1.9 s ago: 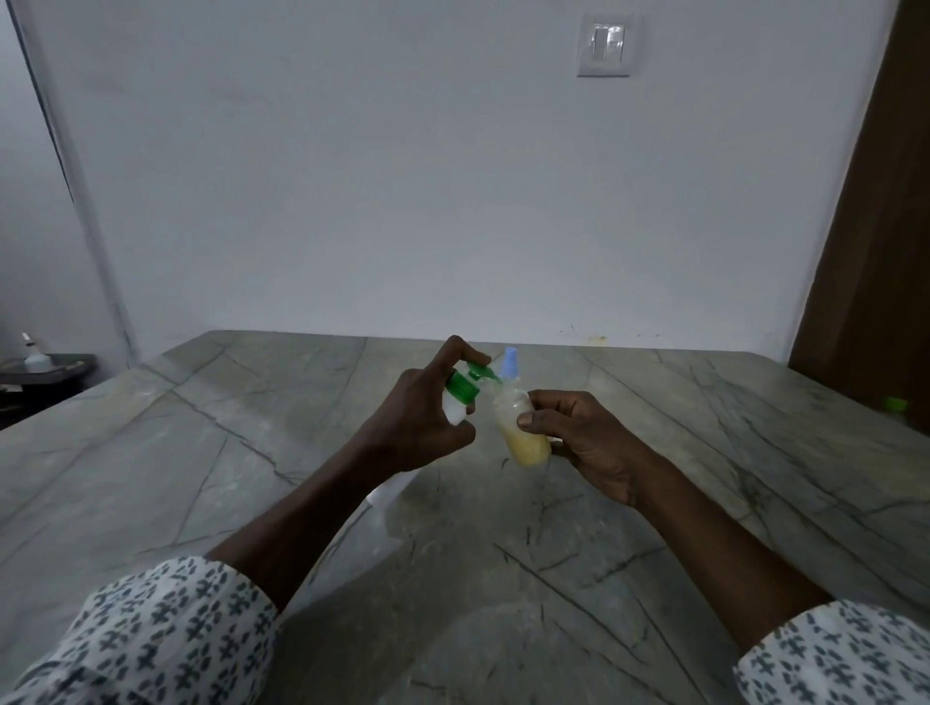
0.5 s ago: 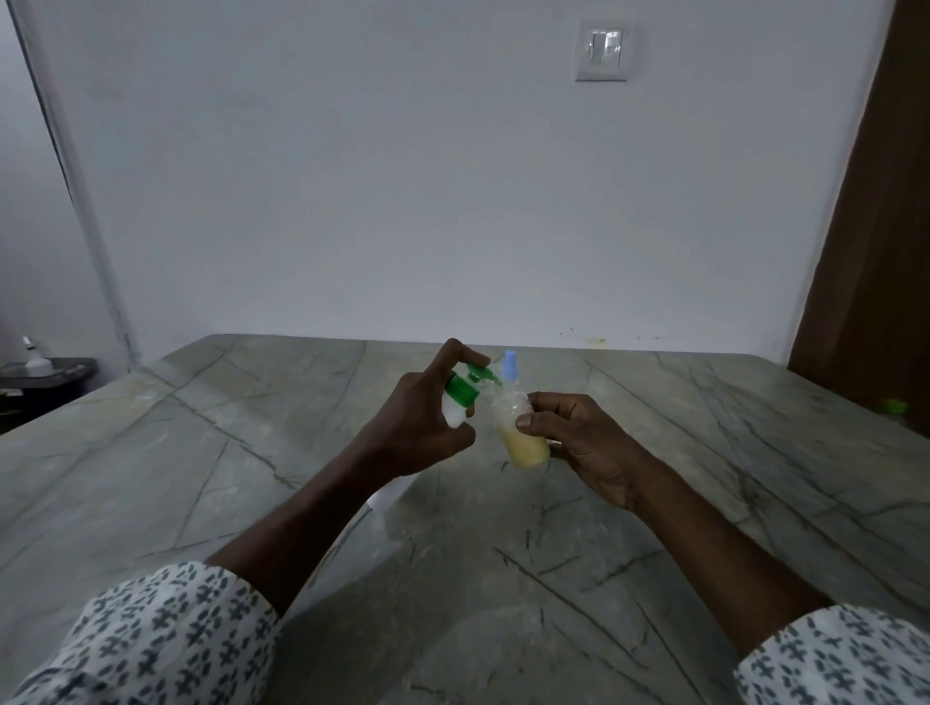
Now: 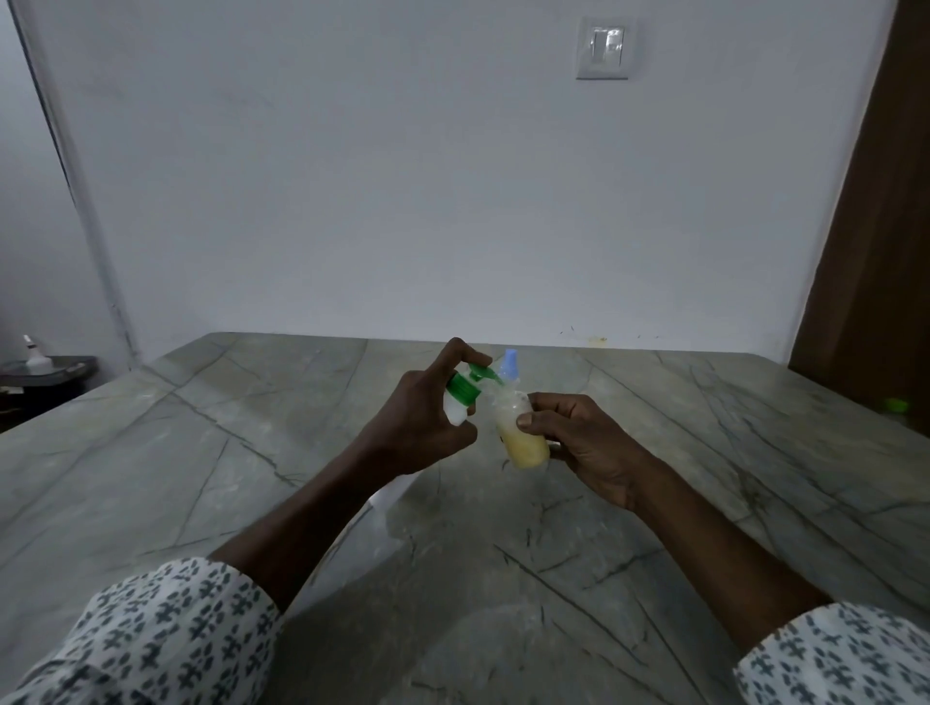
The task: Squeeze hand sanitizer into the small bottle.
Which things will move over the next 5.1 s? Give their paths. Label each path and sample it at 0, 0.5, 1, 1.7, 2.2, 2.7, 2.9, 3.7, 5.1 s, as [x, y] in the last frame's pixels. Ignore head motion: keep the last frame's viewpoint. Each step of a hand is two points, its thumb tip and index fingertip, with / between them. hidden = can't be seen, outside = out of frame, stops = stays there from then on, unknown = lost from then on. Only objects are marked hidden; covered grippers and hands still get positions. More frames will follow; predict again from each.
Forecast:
white sanitizer bottle with green pump: [442, 422] [442, 422] [443, 424] [442, 424] [442, 424] [443, 424] [442, 424] [439, 422] [409, 407]
small bottle of yellow liquid: [519, 429] [518, 428] [517, 428] [516, 428] [513, 429] [511, 432] [514, 430] [526, 427] [500, 444]
left hand: [476, 425]/[484, 363] [477, 427]/[490, 352] [476, 429]/[489, 353] [476, 429]/[491, 352] [476, 428]/[490, 355] [477, 426]/[484, 363] [478, 429]/[489, 353] [472, 426]/[484, 347] [441, 398]/[395, 312]
right hand: [517, 415]/[502, 407] [521, 415]/[502, 410] [520, 417]/[501, 409] [519, 417]/[501, 406] [514, 423]/[503, 403] [512, 424]/[500, 406] [514, 423]/[502, 402] [524, 420]/[512, 400] [500, 448]/[498, 422]

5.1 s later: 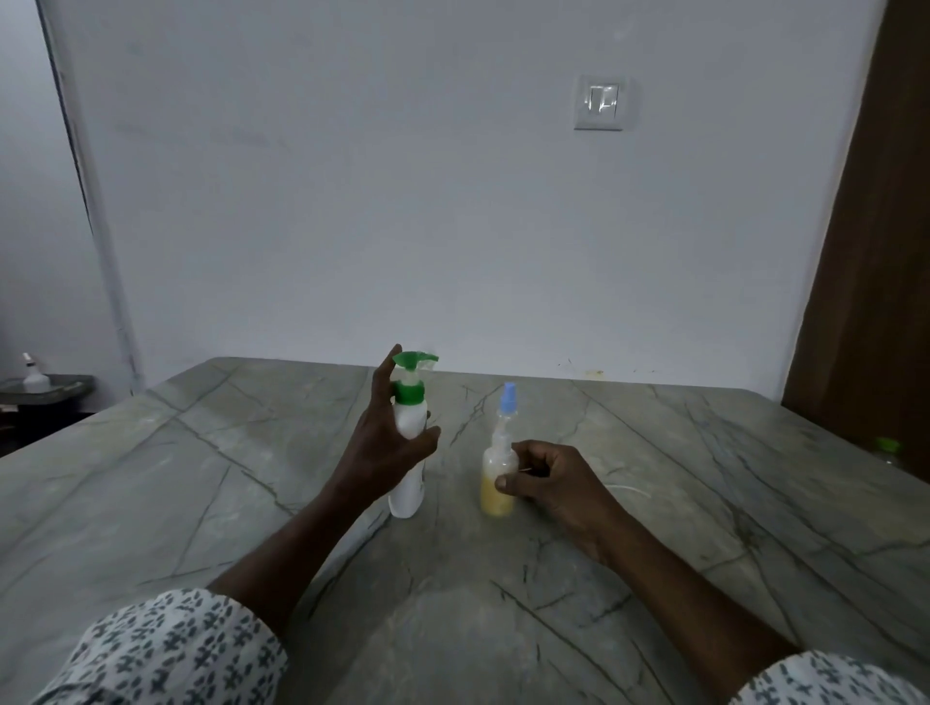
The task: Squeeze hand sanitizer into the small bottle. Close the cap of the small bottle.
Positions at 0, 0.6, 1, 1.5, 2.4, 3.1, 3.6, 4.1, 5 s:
white spray cap with tube: hidden [570, 481] [569, 480] [573, 358] [501, 423] [500, 432] stops
left hand: [442, 430]/[400, 346] [485, 457]/[484, 444] [512, 504]/[465, 434] [515, 485]/[487, 434] [514, 485]/[472, 427] [515, 487]/[474, 430] [515, 489]/[474, 429] [517, 488]/[477, 431] [516, 489]/[480, 438]
right hand: [498, 481]/[496, 455] [597, 433]/[592, 410] [586, 484]/[567, 470] [566, 356]/[562, 354] [503, 436]/[498, 421] [505, 451]/[501, 439] [483, 451]/[507, 452] [497, 443]/[506, 441] [498, 442]/[494, 428]

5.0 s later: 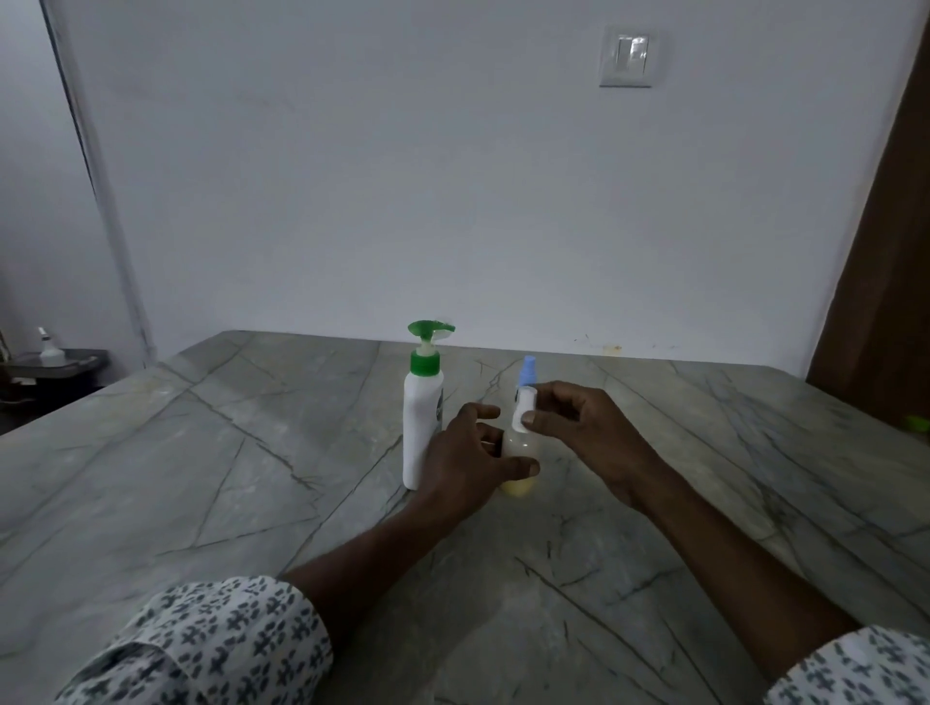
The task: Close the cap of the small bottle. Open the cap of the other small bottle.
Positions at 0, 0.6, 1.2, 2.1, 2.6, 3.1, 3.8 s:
small bottle of yellow liquid: [520, 458] [518, 458] [615, 394] [615, 402] stops
white spray cap with tube: [525, 407] [524, 407] [634, 348] [625, 364] [620, 373] stops
small clear bottle: [524, 407] [524, 407] [524, 407] [524, 407] [521, 418] [520, 460] [518, 457]
blue spray cap: [527, 371] [527, 371] [527, 371] [527, 371] [524, 375] [525, 415] [524, 414]
left hand: [539, 465]/[500, 412] [537, 469]/[511, 436] [518, 460]/[503, 430] [518, 460]/[507, 432] [526, 454]/[495, 411] [540, 473]/[515, 457] [538, 476]/[512, 457]
right hand: [521, 416]/[516, 402] [514, 422]/[516, 418] [618, 364]/[624, 356] [536, 379]/[557, 364] [502, 418]/[517, 411] [505, 437]/[527, 426] [512, 423]/[535, 358]

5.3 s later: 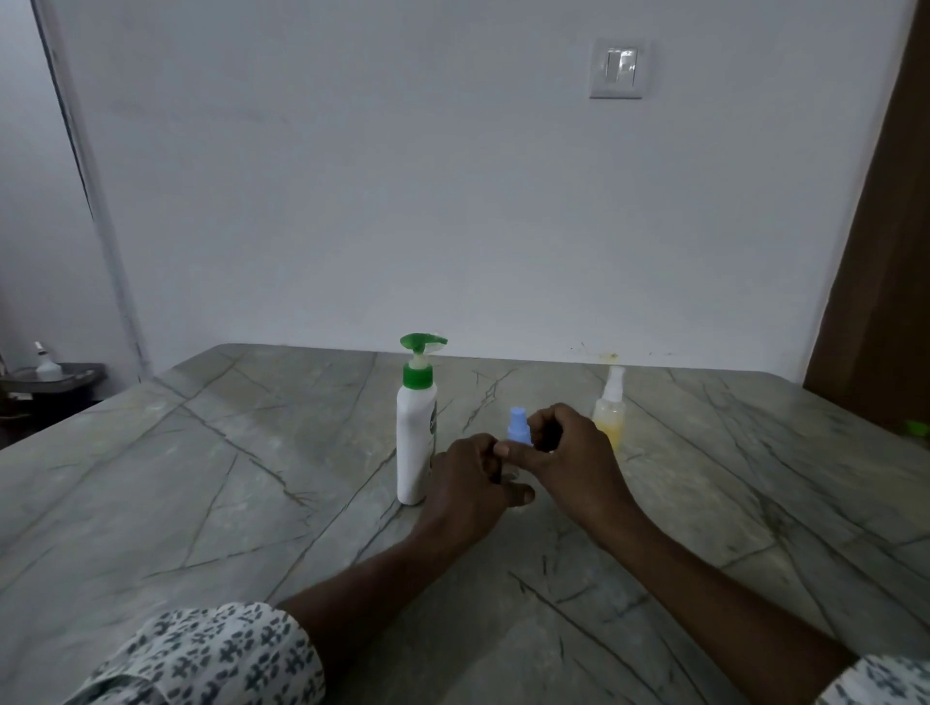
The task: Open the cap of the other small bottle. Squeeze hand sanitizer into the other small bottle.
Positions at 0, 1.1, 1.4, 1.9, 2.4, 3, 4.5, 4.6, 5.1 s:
white sanitizer bottle with green pump: [416, 427] [416, 427] [416, 427] [416, 427] [416, 427] [416, 427] [430, 408] [434, 407] [447, 414]
small clear bottle: [513, 474] [515, 462] [518, 463] [517, 463] [515, 466] [517, 467] [526, 437] [528, 430] [521, 418]
blue spray cap: [519, 426] [616, 347] [586, 450] [574, 459] [579, 460] [579, 456] hidden hidden hidden
left hand: [534, 491]/[510, 472] [539, 493]/[516, 465] [540, 494]/[515, 464] [540, 493]/[515, 462] [538, 494]/[512, 462] [538, 490]/[503, 440] [451, 414]/[433, 319] [452, 419]/[442, 324] [466, 421]/[456, 322]
right hand: [497, 445]/[524, 433] [604, 360]/[605, 372] [575, 465]/[602, 470] [564, 458]/[593, 478] [582, 472]/[589, 435] [579, 464]/[584, 425] [511, 450]/[518, 422] [514, 439]/[521, 413] [506, 427]/[516, 400]

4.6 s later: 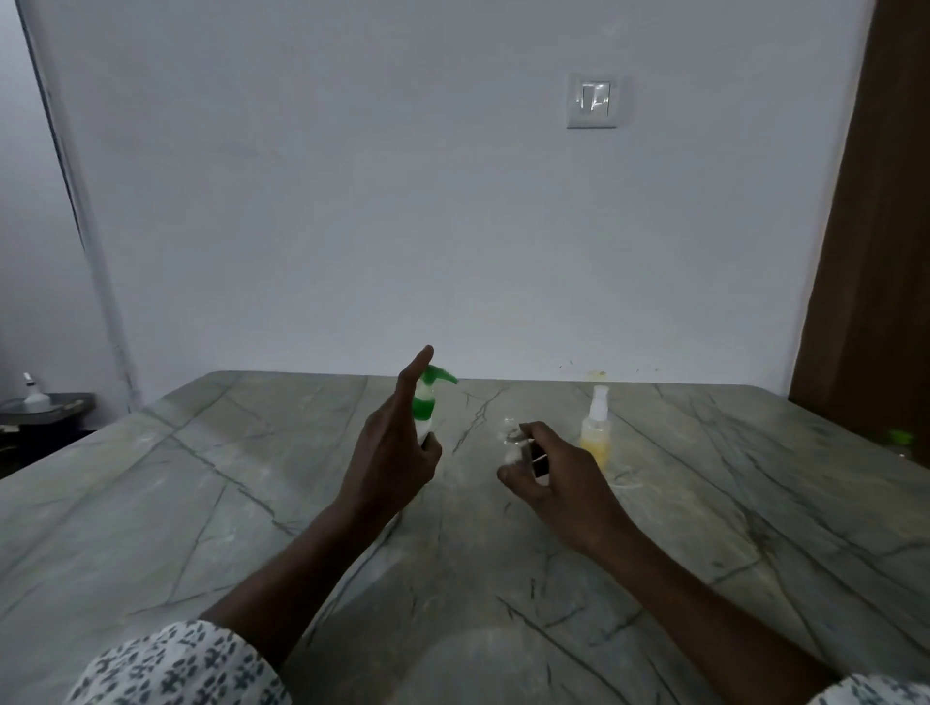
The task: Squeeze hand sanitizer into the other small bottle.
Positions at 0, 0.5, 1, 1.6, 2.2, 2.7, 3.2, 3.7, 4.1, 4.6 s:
white sanitizer bottle with green pump: [421, 432] [434, 438] [435, 443] [438, 445] [439, 444] stops
small clear bottle: [513, 452] [506, 441] [506, 431] [502, 431] [503, 432] stops
left hand: [439, 443]/[426, 351] [452, 445]/[440, 348] [458, 451]/[460, 369] [461, 454]/[462, 375] [462, 454]/[461, 379] [462, 456]/[460, 390] [461, 454]/[462, 387] [463, 455]/[465, 386] stops
right hand: [499, 462]/[507, 435] [491, 450]/[501, 422] [488, 439]/[495, 406] [487, 438]/[493, 403] [485, 441]/[494, 405] [483, 447]/[491, 408] [482, 451]/[494, 418] [485, 444]/[491, 426] [487, 446]/[494, 427] [486, 446]/[498, 430]

